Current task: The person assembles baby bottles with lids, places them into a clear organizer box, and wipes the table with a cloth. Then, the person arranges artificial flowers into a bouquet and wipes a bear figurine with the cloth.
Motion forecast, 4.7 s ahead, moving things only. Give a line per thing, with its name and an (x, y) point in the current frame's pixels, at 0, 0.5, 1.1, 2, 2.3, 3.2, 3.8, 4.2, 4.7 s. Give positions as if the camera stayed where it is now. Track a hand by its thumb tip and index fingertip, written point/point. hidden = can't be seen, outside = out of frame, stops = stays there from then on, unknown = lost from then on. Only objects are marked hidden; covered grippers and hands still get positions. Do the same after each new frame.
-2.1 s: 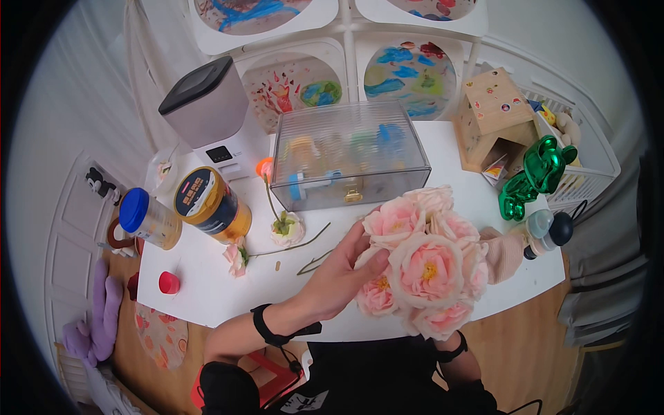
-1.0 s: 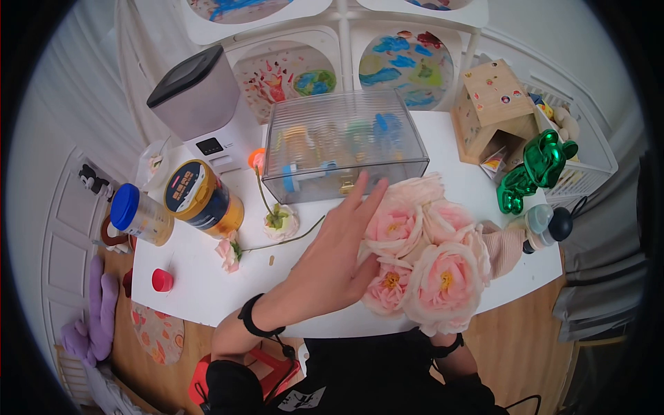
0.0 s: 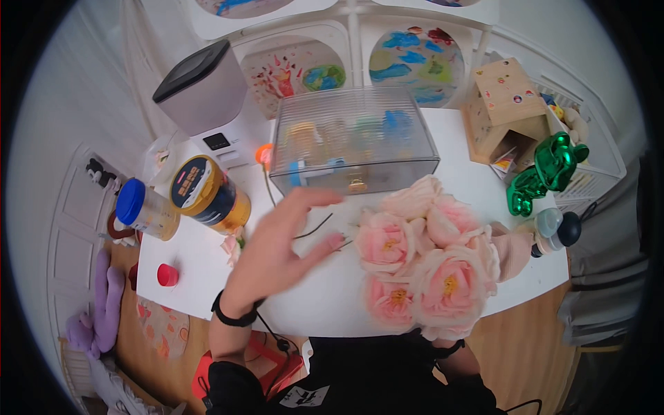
pink artificial rose with stem: hidden (373, 226) (324, 167) (303, 146) (304, 169) (467, 216) (413, 237) (336, 257) (414, 238)
left hand: (333, 239)/(337, 208) (320, 258)/(315, 247) (315, 243)/(317, 232) (425, 215)/(423, 207) (427, 224)/(425, 216) (415, 261)/(430, 237) (397, 263)/(410, 228) (388, 288)/(417, 257) (433, 270)/(451, 234)

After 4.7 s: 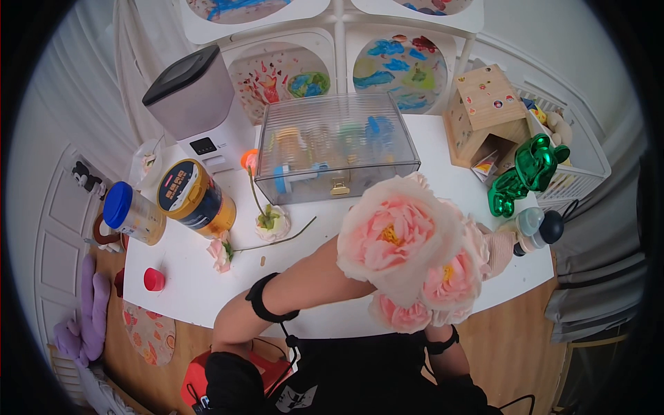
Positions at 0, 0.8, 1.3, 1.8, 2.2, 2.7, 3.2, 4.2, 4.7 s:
pink artificial rose with stem: (396, 237) (407, 220) (432, 228) (418, 233) (409, 237) (404, 250) (399, 255) hidden hidden
left hand: (416, 267)/(432, 232) (391, 240)/(418, 200) (404, 258)/(440, 224) (377, 233)/(362, 168) (388, 244)/(377, 198) (377, 297)/(358, 208) (360, 302)/(387, 249) (381, 232)/(386, 188) (372, 232)/(380, 199)

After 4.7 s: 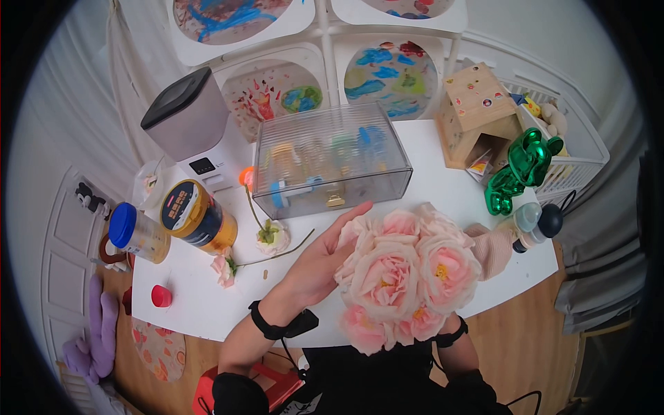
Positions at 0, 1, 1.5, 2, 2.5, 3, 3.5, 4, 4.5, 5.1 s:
bouquet of pink roses: (407, 276) (409, 283) (406, 285) (434, 294) (432, 290) (420, 290) (410, 290) (415, 289) (413, 286) hidden
left hand: (363, 241)/(371, 208) (366, 256)/(385, 236) (388, 244)/(398, 226) (441, 297)/(476, 263) (427, 293)/(466, 261) (433, 282)/(460, 235) (426, 245)/(428, 232) (443, 261)/(426, 213) (428, 249)/(414, 206) (275, 224)/(271, 213)

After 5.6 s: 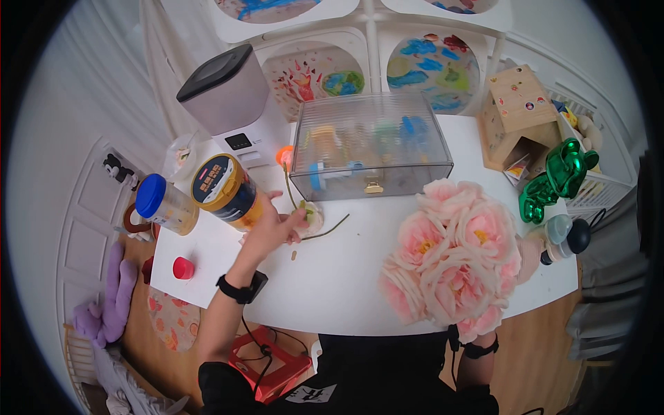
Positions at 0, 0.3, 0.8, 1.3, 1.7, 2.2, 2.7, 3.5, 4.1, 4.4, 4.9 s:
pink artificial rose with stem: (307, 217) (312, 193) (287, 235) (332, 207) (339, 232) (373, 218) (379, 255) (386, 269) (387, 258) (387, 253) (388, 246)
left hand: (301, 209)/(290, 205) (271, 188)/(305, 195) (344, 292)/(347, 274) (410, 233)/(408, 224) (426, 237)/(425, 227) (418, 255)/(413, 241) (413, 293)/(416, 256) (385, 254)/(393, 219) (353, 260)/(399, 257) (407, 297)/(424, 260) (412, 270)/(415, 240)

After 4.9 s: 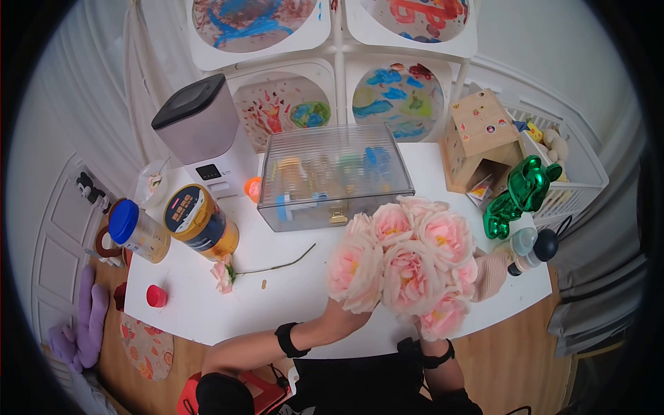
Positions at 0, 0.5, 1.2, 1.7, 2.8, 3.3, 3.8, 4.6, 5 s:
bouquet of pink roses: (405, 265) (409, 266) (414, 252) (412, 260) stops
pink artificial rose with stem: hidden hidden (427, 260) (429, 283) (422, 286) hidden hidden hidden hidden
pink artificial rose with stem: (354, 272) (362, 269) (364, 251) (367, 278) (361, 274) (362, 274) (363, 269) (352, 269) (361, 269)
left hand: (379, 293)/(379, 265) (386, 288)/(390, 261) (386, 274)/(387, 247) (391, 297)/(392, 265) (394, 290)/(399, 265) (395, 289)/(399, 264) (390, 288)/(393, 267) (377, 302)/(380, 278) (380, 298)/(384, 273)

